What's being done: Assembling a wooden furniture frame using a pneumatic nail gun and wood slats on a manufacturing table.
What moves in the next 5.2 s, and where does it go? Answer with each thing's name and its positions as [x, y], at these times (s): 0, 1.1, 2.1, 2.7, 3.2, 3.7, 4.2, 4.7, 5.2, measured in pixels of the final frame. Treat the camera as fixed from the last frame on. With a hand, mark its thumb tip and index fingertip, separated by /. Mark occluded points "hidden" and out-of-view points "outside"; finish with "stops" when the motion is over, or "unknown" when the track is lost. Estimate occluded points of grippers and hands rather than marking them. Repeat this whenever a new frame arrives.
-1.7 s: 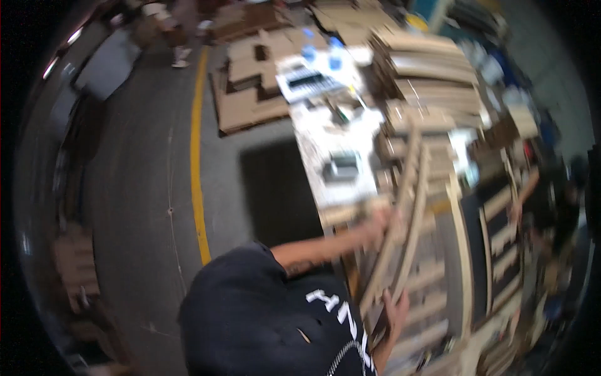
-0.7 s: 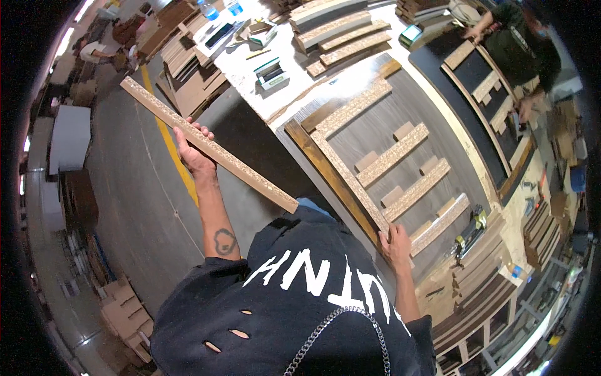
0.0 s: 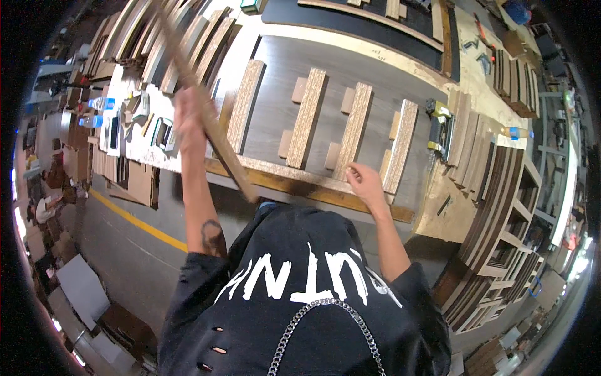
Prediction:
long curved wooden slat: [202, 108] [329, 81] [335, 74] [333, 72] [320, 75] [340, 79] [330, 79] [333, 81] [334, 85]
left hand: [189, 92]/[198, 85] [316, 75]/[321, 67] [240, 105]/[242, 102] [315, 69]/[313, 65] [293, 73]/[297, 62] [291, 74]/[293, 61] [367, 94]/[373, 83] [387, 93]/[392, 82] [391, 101]/[395, 94]
right hand: [347, 172]/[350, 167] [398, 100]/[396, 93] [400, 89]/[392, 83] [383, 80]/[389, 80] [379, 95]/[381, 83] [388, 143]/[400, 133] [386, 143]/[402, 137] [387, 130]/[412, 123] [390, 121]/[415, 112]

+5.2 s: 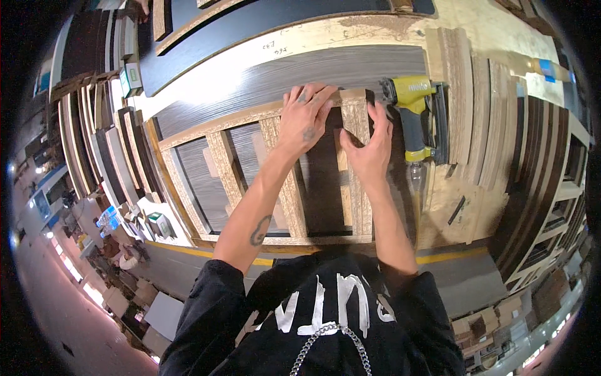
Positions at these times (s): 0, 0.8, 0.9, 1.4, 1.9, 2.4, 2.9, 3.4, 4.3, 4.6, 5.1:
long curved wooden slat: [258, 112] [245, 103] stops
yellow pneumatic nail gun: [416, 115] [422, 110] [462, 151] [396, 284] [291, 356] [255, 343] [405, 292] [403, 296] [387, 284] [367, 283] [244, 322]
strip of nails: hidden hidden hidden hidden hidden hidden hidden hidden [152, 213] [137, 231] [185, 363]
left hand: [330, 104]/[334, 89] [320, 175]/[319, 155] [362, 199]/[358, 169] [354, 282]/[334, 268] [255, 349]/[238, 334] [219, 345]/[219, 328] [147, 215]/[149, 213] [165, 213]/[163, 202] [156, 218]/[152, 216] [136, 232]/[131, 230] [171, 362]/[166, 353]
right hand: [343, 133]/[377, 103] [401, 121]/[436, 95] [449, 148]/[470, 133] [425, 267]/[398, 257] [350, 333]/[320, 337] [312, 330]/[308, 324] [417, 311]/[422, 303] [414, 321]/[414, 317] [416, 312]/[402, 315] [414, 319]/[392, 324] [280, 353]/[242, 338]

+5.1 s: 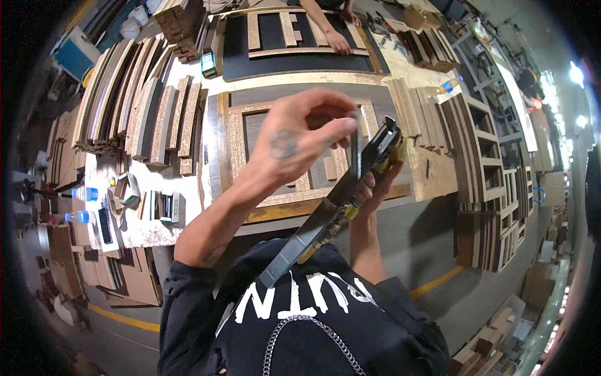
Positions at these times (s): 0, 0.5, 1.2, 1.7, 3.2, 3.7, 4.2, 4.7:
yellow pneumatic nail gun: [357, 183] [357, 184] [401, 164] [412, 168] [411, 162] stops
left hand: [350, 125]/[350, 107] [368, 134]/[366, 130] [276, 146]/[299, 113] [339, 170]/[337, 164] [382, 157]/[383, 144] [383, 157]/[383, 145] unknown
right hand: [405, 166]/[372, 171] [402, 169]/[362, 156] [430, 182]/[384, 181] [407, 159]/[411, 169] [381, 188]/[384, 185] [382, 188]/[385, 183] [381, 191]/[384, 185] [380, 192]/[383, 187]

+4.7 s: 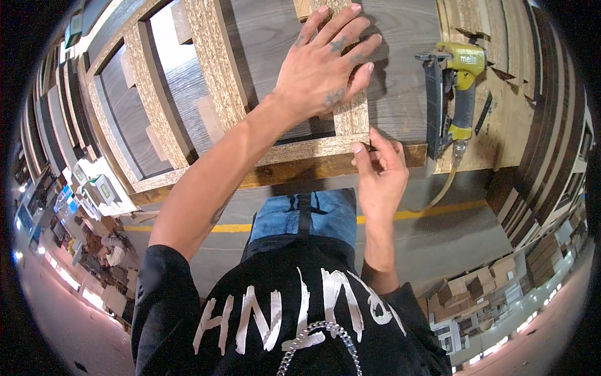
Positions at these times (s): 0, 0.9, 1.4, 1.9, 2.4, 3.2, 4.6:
yellow pneumatic nail gun: [454, 92] [454, 92] [489, 120] [410, 177] [405, 176] [393, 175] [381, 34]
right hand: [354, 148]/[368, 132] [458, 121]/[479, 110] [475, 143]/[486, 120] [411, 189]/[412, 143] [411, 191]/[408, 151] [400, 195]/[397, 145] [377, 74]/[389, 48]

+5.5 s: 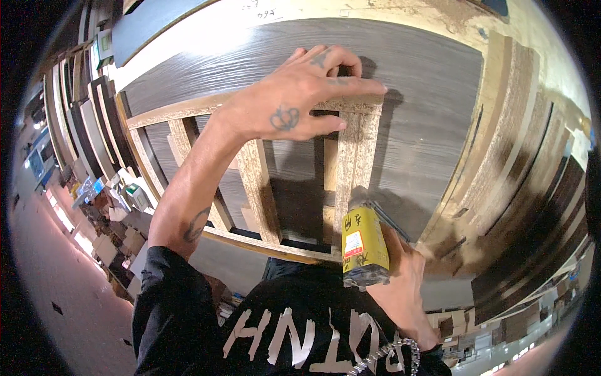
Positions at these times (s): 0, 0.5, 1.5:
left hand: [341, 125]/[374, 94] [354, 131]/[381, 106] [359, 126]/[384, 104]

